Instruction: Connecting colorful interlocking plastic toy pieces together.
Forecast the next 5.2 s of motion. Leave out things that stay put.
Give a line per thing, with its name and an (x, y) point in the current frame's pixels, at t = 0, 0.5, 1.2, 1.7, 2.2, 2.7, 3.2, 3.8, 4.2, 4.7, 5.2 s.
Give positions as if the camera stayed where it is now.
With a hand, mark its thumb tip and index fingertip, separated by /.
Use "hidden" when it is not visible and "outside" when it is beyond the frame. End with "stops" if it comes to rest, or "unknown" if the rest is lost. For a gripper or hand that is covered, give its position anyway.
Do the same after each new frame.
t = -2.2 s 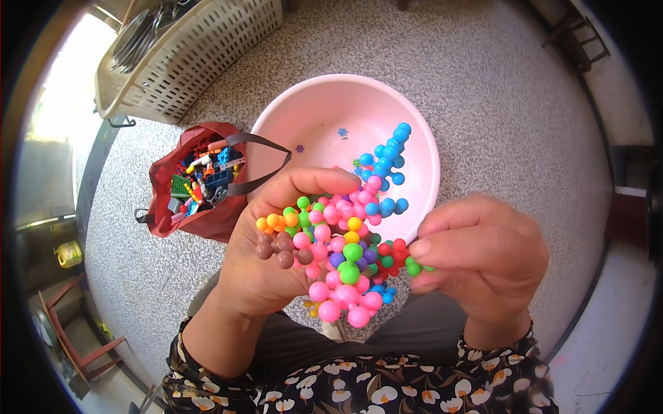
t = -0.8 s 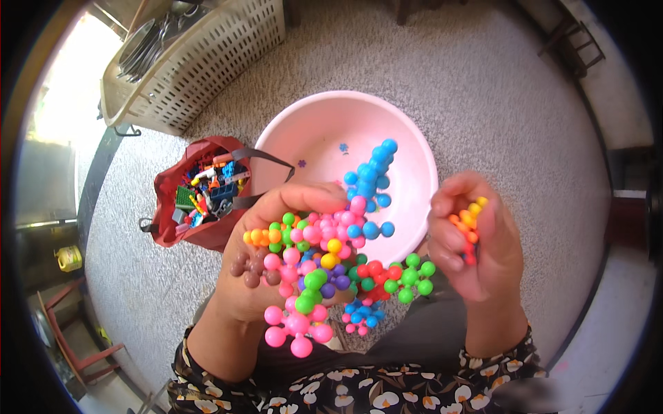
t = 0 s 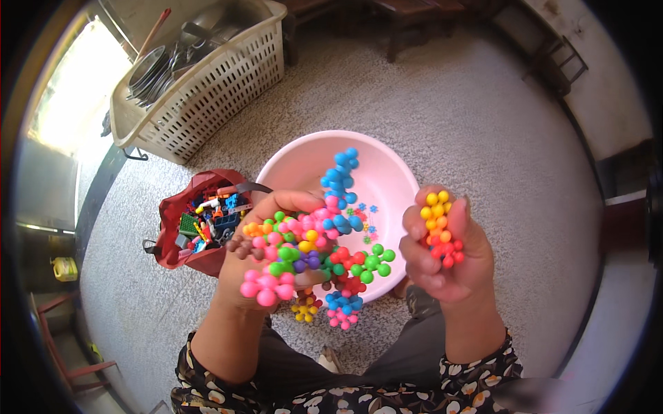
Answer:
large multicolored interlocking toy structure: (316, 252) (318, 245) (330, 273) (334, 275) (346, 279) (348, 278) (348, 278) (335, 273) (340, 274) (335, 269) (319, 229)
yellow, orange and red toy chain: (440, 228) (432, 246) (462, 235) (431, 246) (400, 250) (398, 246) (398, 244) (394, 245) (402, 248) (393, 238) (349, 176)
orange, green and pink toy chain: (273, 227) (281, 223) (290, 253) (302, 250) (314, 256) (314, 255) (313, 261) (299, 263) (305, 265) (298, 258) (280, 232)
blue, pink, purple and green toy branch: (335, 197) (332, 194) (354, 224) (359, 230) (368, 243) (369, 241) (361, 238) (349, 235) (355, 236) (347, 229) (305, 177)
left hand: (314, 285)/(311, 210) (318, 267)/(309, 199) (317, 283)/(333, 229) (317, 300)/(340, 237) (337, 301)/(346, 237) (332, 285)/(347, 236) (327, 288)/(349, 238) (333, 298)/(342, 236) (328, 301)/(342, 238) (308, 295)/(336, 227) (283, 250)/(313, 193)
right hand: (462, 196)/(411, 193) (445, 237)/(403, 214) (476, 228)/(445, 213) (444, 244)/(433, 213) (395, 252)/(395, 241) (390, 239)/(388, 237) (389, 239)/(389, 234) (381, 248)/(385, 241) (385, 251)/(389, 244) (383, 247)/(376, 232) (385, 233)/(371, 217)

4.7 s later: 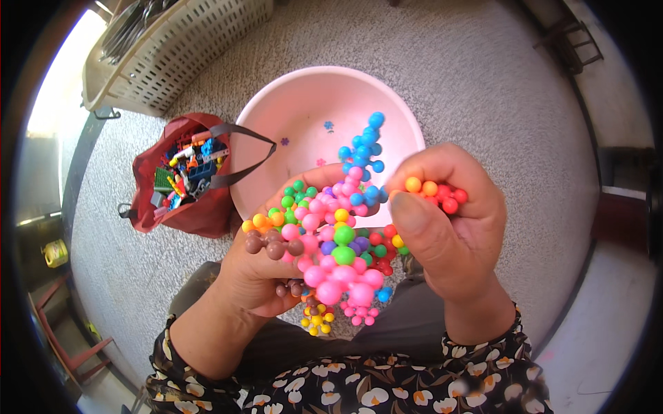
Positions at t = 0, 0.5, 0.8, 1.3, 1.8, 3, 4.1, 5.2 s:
large multicolored interlocking toy structure: (334, 236) (311, 175) (303, 137) (392, 186) (385, 191) (392, 233) (369, 223) (364, 229)
yellow, orange and red toy chain: (425, 194) (359, 99) (356, 49) (439, 101) (406, 99) (442, 149) (428, 157) (421, 172)
red toy piece: hidden hidden (422, 185) hidden hidden hidden (403, 230) (394, 240)
blue toy piece: hidden hidden (433, 202) hidden hidden (490, 182) hidden hidden
orange, green and pink toy chain: (280, 217) (252, 181) (236, 159) (367, 239) (377, 252) (370, 281) (362, 265) (358, 262)
blue, pink, purple and green toy branch: (352, 176) (292, 98) (274, 72) (345, 154) (334, 168) (351, 213) (356, 202) (357, 206)
left hand: (294, 278)/(335, 172) (253, 209)/(303, 124) (279, 190)/(282, 88) (357, 225)/(372, 141) (344, 315)/(371, 153) (372, 341)/(389, 173) (378, 320)/(381, 178) (377, 320)/(383, 187)
right hand: (413, 208)/(396, 183) (411, 185)/(387, 160) (358, 224)/(384, 137) (392, 204)/(413, 144) (405, 210)/(408, 168) (492, 140)/(465, 117) (416, 241)/(427, 218) (408, 247)/(417, 233)

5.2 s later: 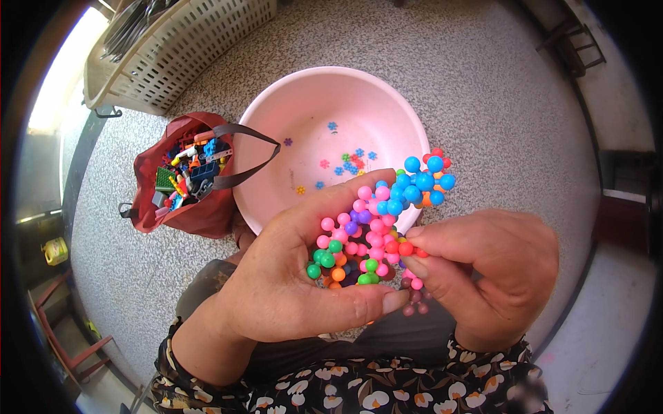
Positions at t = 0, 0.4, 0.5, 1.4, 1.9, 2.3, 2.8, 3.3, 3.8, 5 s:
large multicolored interlocking toy structure: (375, 236) (377, 236) (376, 234) (370, 220) (364, 218) (371, 217) (361, 209) (377, 235) (379, 239) (369, 214)
yellow, orange and red toy chain: (435, 178) (435, 182) (437, 177) (428, 171) (426, 174) (427, 175) (394, 148) (424, 189) (419, 194) (412, 181)
red toy piece: (406, 248) (405, 247) (408, 244) (383, 235) (366, 236) (384, 233) (358, 200) (377, 233) (379, 236) (369, 225)
blue toy piece: hidden hidden hidden hidden hidden hidden (460, 139) (492, 157) (433, 221) (391, 234)
orange, green and pink toy chain: (369, 271) (368, 268) (369, 268) (354, 260) (345, 262) (350, 258) (331, 242) (336, 274) (339, 275) (339, 262)
blue, pink, purple and green toy branch: (368, 212) (370, 213) (368, 210) (357, 199) (355, 200) (358, 196) (329, 165) (355, 191) (361, 196) (356, 189)
left hand: (387, 330)/(394, 193) (386, 312)/(390, 197) (379, 307)/(389, 193) (351, 234)/(378, 177) (344, 229)/(378, 177) (345, 230)/(380, 181) (310, 203)/(358, 160) (347, 238)/(381, 186) (353, 239)/(382, 189) (355, 238)/(379, 197)
right hand: (420, 255)/(430, 241) (424, 253)/(423, 247) (424, 252)/(425, 244) (411, 245)/(409, 234) (398, 246)/(397, 237) (392, 241)/(396, 222) (494, 138)/(467, 105) (506, 178)/(483, 119) (443, 224)/(450, 200) (430, 241)/(422, 219)

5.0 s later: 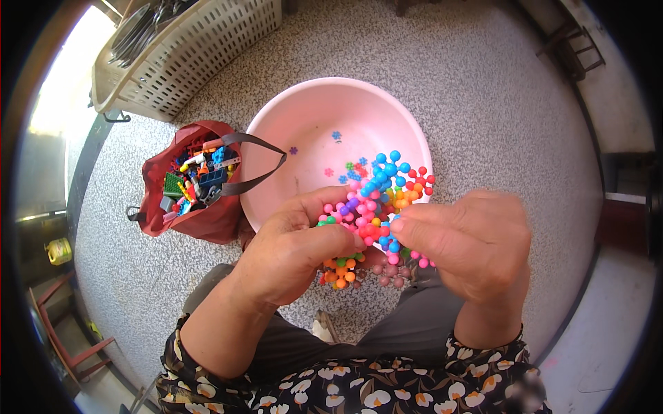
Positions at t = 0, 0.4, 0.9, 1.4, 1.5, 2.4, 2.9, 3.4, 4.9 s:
large multicolored interlocking toy structure: (371, 219) (371, 223) (378, 226) (381, 231) (381, 231) (388, 211) (363, 192) (369, 192) (379, 193)
yellow, orange and red toy chain: (410, 189) (414, 191) (423, 198) (420, 194) (417, 193) (410, 154) (384, 140) (398, 149) (417, 159)
red toy piece: (371, 230) (380, 230) (376, 237) (395, 244) (401, 240) (416, 195) (381, 204) (375, 207) hidden
blue toy piece: (391, 237) (396, 237) (392, 240) (422, 236) (425, 234) (437, 180) (403, 198) (398, 202) (417, 223)
orange, green and pink toy chain: (344, 263) (343, 266) (347, 269) (358, 274) (363, 277) (358, 172) (325, 178) (323, 177) (363, 197)
blue, pink, purple and green toy branch: (359, 197) (360, 197) (370, 201) (365, 196) (362, 196) (342, 188) (353, 152) (358, 155) (379, 160)
left hand: (359, 241)/(380, 204) (360, 240)/(382, 206) (363, 248)/(389, 209) (342, 226)/(373, 197) (349, 222)/(377, 196) (343, 228)/(342, 145) (350, 208)/(372, 186) (344, 204)/(371, 194) (369, 237)/(384, 213)
right hand: (427, 243)/(419, 223) (429, 241)/(423, 221) (427, 246)/(417, 225) (423, 231)/(425, 218) (426, 228)/(430, 215) (443, 198)/(439, 169) (411, 208)/(415, 179) (412, 212)/(414, 185) (388, 231)/(396, 190)

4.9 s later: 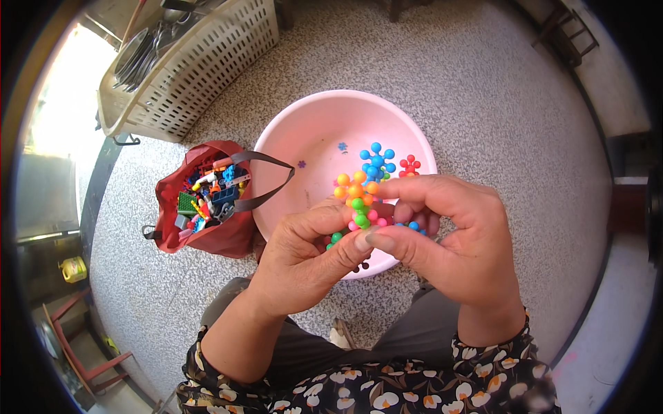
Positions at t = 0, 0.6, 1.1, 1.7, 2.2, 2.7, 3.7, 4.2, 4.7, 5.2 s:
large multicolored interlocking toy structure: (375, 202) (365, 199) (364, 237) (379, 307) (382, 282) (343, 191) (346, 164) (355, 173) (338, 171) (363, 191)
yellow, orange and red toy chain: (408, 168) (402, 160) (414, 197) (432, 315) (436, 285) (351, 127) (342, 100) (361, 117) (341, 108) (392, 140)
blue toy piece: (410, 228) (451, 237) (484, 244) hidden hidden hidden hidden hidden hidden hidden
orange, green and pink toy chain: (359, 207) (390, 210) (504, 171) (433, 210) (449, 208) (484, 188) (487, 210) (497, 244) (484, 240) (471, 300)
blue, pink, purple and green toy branch: (373, 172) (359, 187) (327, 216) (357, 277) (380, 241) (463, 118) (467, 133) (484, 205) (470, 217) (418, 281)
left hand: (368, 243)/(382, 220) (377, 246)/(382, 202) (345, 265)/(349, 171) (347, 330)/(404, 257) (355, 323)/(388, 201) (310, 191)/(336, 150) (335, 177)/(330, 126) (339, 192)/(333, 133) (333, 191)/(333, 139) (344, 221)/(333, 143)
right hand: (383, 237)/(389, 198) (380, 235)/(386, 192) (533, 174)/(478, 136) (439, 214)/(400, 175) (435, 229)/(416, 201) (452, 203)/(457, 151) (491, 173)/(447, 118) (469, 259)/(464, 182) (488, 242)/(438, 191) (415, 271)/(432, 250)

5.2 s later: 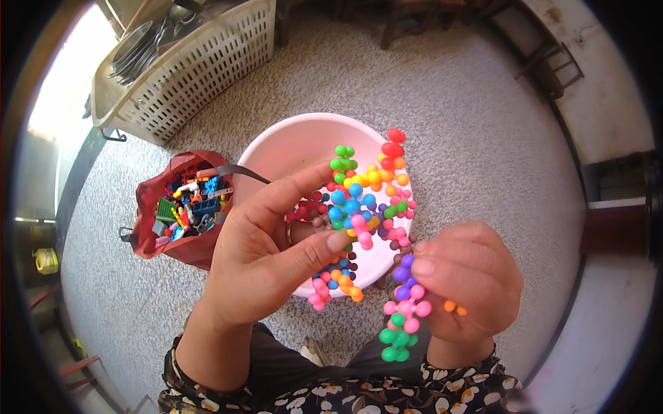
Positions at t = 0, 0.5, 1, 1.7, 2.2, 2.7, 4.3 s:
large multicolored interlocking toy structure: (357, 212) (360, 223) (353, 215) (351, 204) (348, 202) (345, 205) (327, 208)
yellow, orange and red toy chain: (387, 169) (393, 190) (379, 183) (371, 174) (375, 176) (370, 178) (361, 148)
orange, green and pink toy chain: (454, 307) (425, 308) (413, 283) (404, 277) (397, 267) (394, 261) (450, 190)
blue, pink, purple and green toy branch: (407, 292) (374, 286) (370, 259) (364, 248) (360, 242) (357, 237) (332, 157)
left hand: (340, 238)/(333, 166) (338, 250)/(336, 176) (334, 239)/(326, 171) (341, 233)/(339, 195) (336, 230)/(337, 201) (345, 221)/(340, 199) (293, 190)/(332, 166)
right hand: (403, 284)/(421, 265) (392, 282)/(397, 264) (387, 261)/(392, 239) (380, 251)/(387, 228) (381, 244)/(385, 222) (380, 240)/(384, 229) (467, 181)/(445, 160)

